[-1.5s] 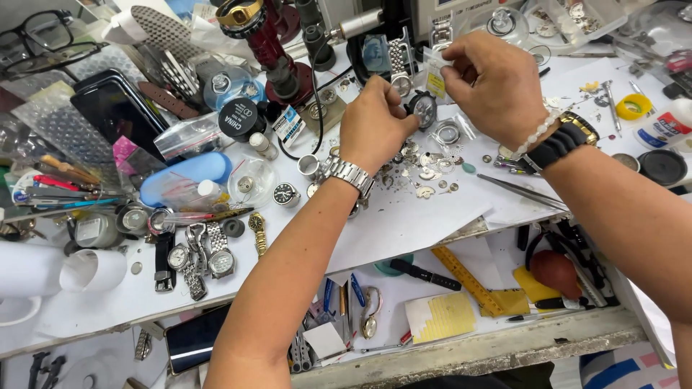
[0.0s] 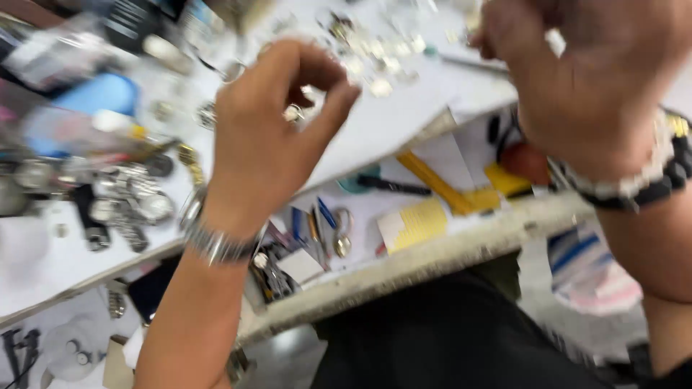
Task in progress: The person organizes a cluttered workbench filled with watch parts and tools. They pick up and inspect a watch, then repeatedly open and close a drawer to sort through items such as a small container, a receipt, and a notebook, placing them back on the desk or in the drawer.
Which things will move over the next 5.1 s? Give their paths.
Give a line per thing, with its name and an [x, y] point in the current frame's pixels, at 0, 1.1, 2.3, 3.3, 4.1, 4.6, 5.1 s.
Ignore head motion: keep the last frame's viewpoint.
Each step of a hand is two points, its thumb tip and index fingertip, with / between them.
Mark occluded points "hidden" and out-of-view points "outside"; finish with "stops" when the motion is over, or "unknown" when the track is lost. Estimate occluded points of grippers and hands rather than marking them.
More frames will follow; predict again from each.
gold watch with pale pink band: [342, 242] [345, 245] [326, 292] [182, 273] [193, 269] [194, 273] [232, 284]
left hand: [353, 96]/[340, 93] [352, 249]/[348, 242] [337, 305]/[332, 258] [184, 282]/[194, 242] [191, 275]/[197, 239] [192, 279]/[199, 242] [244, 279]/[243, 260]
right hand: [507, 38]/[497, 33] [413, 203]/[416, 184] [365, 272]/[335, 241] [327, 250]/[322, 246] [326, 253]/[318, 247] [327, 253]/[318, 247] [311, 265]/[302, 250]

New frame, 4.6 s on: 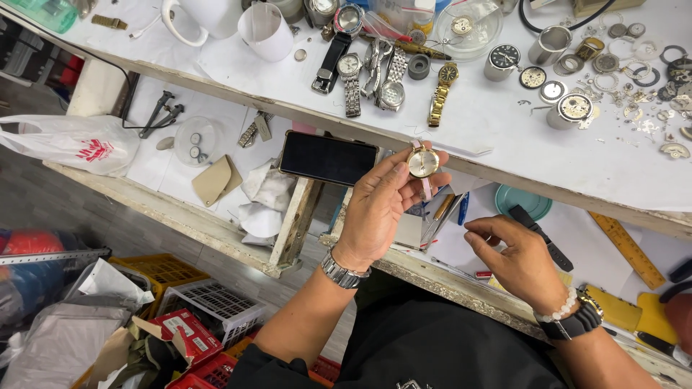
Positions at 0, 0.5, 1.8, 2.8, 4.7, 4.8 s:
gold watch with pale pink band: [423, 163] [443, 195] [365, 115] outside hidden hidden
left hand: [402, 166]/[425, 143] [435, 200]/[446, 185] [432, 249]/[433, 235] [437, 252]/[435, 233] [432, 251]/[431, 235] [436, 253]/[436, 237]
right hand: [470, 237]/[465, 226] [478, 235]/[480, 218] [368, 110]/[355, 106] outside [431, 174]/[431, 154] [538, 234]/[538, 205]

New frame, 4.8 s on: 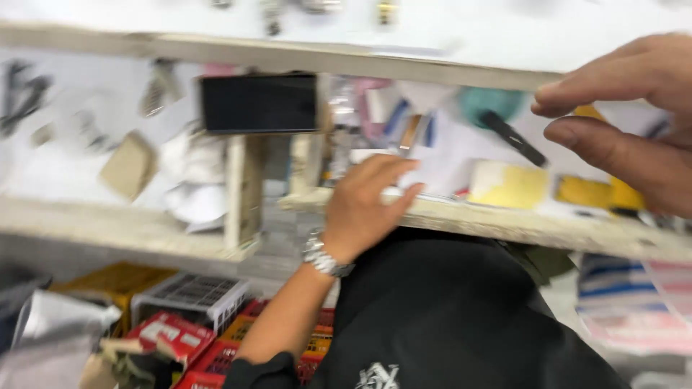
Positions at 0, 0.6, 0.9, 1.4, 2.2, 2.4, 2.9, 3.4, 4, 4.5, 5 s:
yellow ruler: [587, 112] [587, 112] [586, 112] [647, 132] outside outside outside stops
Philippine flag patch with yellow backing: [584, 191] [584, 191] [584, 191] [584, 191] [613, 196] [617, 170] [644, 178] [614, 172] outside outside outside
left hand: [419, 184]/[415, 165] [504, 194]/[478, 155] [489, 144]/[497, 100] [482, 139]/[504, 87] [576, 181]/[579, 185] [587, 168]/[583, 174] [590, 179]/[594, 161] [593, 182]/[573, 184] [553, 180]/[549, 176] [545, 183]/[552, 174] [584, 192]/[583, 192]
right hand: [547, 128]/[542, 91] [576, 177]/[576, 162] [566, 137]/[594, 109] [623, 154]/[663, 117] outside [683, 153]/outside [680, 188]/[680, 170] [637, 191]/[640, 169] outside [691, 225]/outside [590, 220]/[594, 203]

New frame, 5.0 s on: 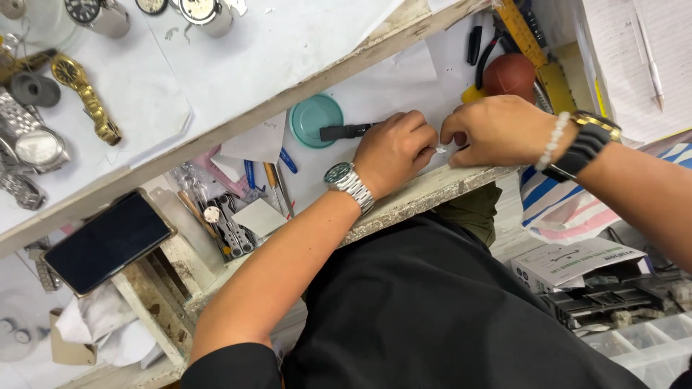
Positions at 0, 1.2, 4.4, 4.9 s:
yellow and white sticker sheet: [391, 171] [391, 171] hidden outside
black watch strap: [350, 131] [382, 143] [345, 143] [344, 143]
round teal dish: [317, 120] [309, 165] [324, 186] [324, 186]
left hand: [429, 145]/[426, 147] [374, 184]/[382, 135] [347, 162]/[349, 151] [348, 165]/[350, 148]
right hand: [454, 163]/[452, 144] [563, 138]/[544, 141] unknown

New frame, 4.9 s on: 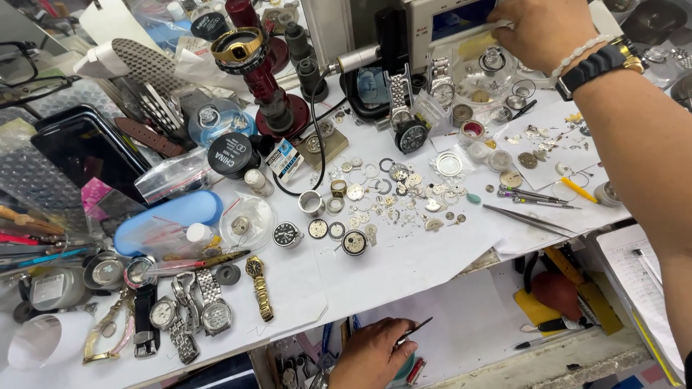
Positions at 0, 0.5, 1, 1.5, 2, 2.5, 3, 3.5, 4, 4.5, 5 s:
black watch strap: [414, 328] [388, 316] [417, 385] [421, 347] [393, 312] [412, 310] stops
metal tweezers: hidden hidden hidden hidden hidden hidden [443, 345] [516, 225] [507, 210] stops
left hand: [412, 344]/[412, 327] [397, 310]/[402, 310] outside/[420, 367] [367, 354]/[347, 337] [347, 340]/[320, 311] [324, 340]/[319, 335] [360, 365]/[356, 347] [479, 332]/[472, 285] [486, 353]/[485, 334] [411, 313]/[479, 315] [378, 373]/[370, 345]
right hand: [496, 27]/[493, 16] [534, 254]/[536, 240] [431, 380]/[413, 363] [440, 343]/[435, 337] [401, 316]/[400, 305] [339, 344]/[333, 352] [478, 343]/[458, 332] [537, 235]/[534, 227] [522, 232]/[517, 223] outside [473, 371]/[469, 346]

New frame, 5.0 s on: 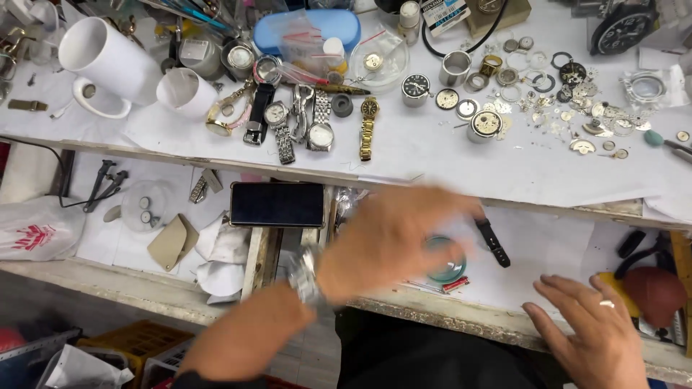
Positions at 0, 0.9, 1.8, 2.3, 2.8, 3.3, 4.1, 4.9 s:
black watch dial on metal holder: [415, 88] [509, 34] [563, 16] stops
left hand: [471, 242]/[482, 212] [517, 59]/[533, 13] [569, 56]/[588, 1] [421, 150]/[408, 130] [482, 25]/[479, 39] [461, 19]/[463, 27] [468, 22]/[472, 32] [545, 100]/[543, 82]
right hand: [527, 308]/[538, 286] [524, 307]/[535, 288] [530, 302]/[538, 286] [494, 289]/[498, 273] [458, 285]/[458, 271] [536, 48]/[542, 37] [501, 48]/[493, 47] [586, 88]/[584, 77]

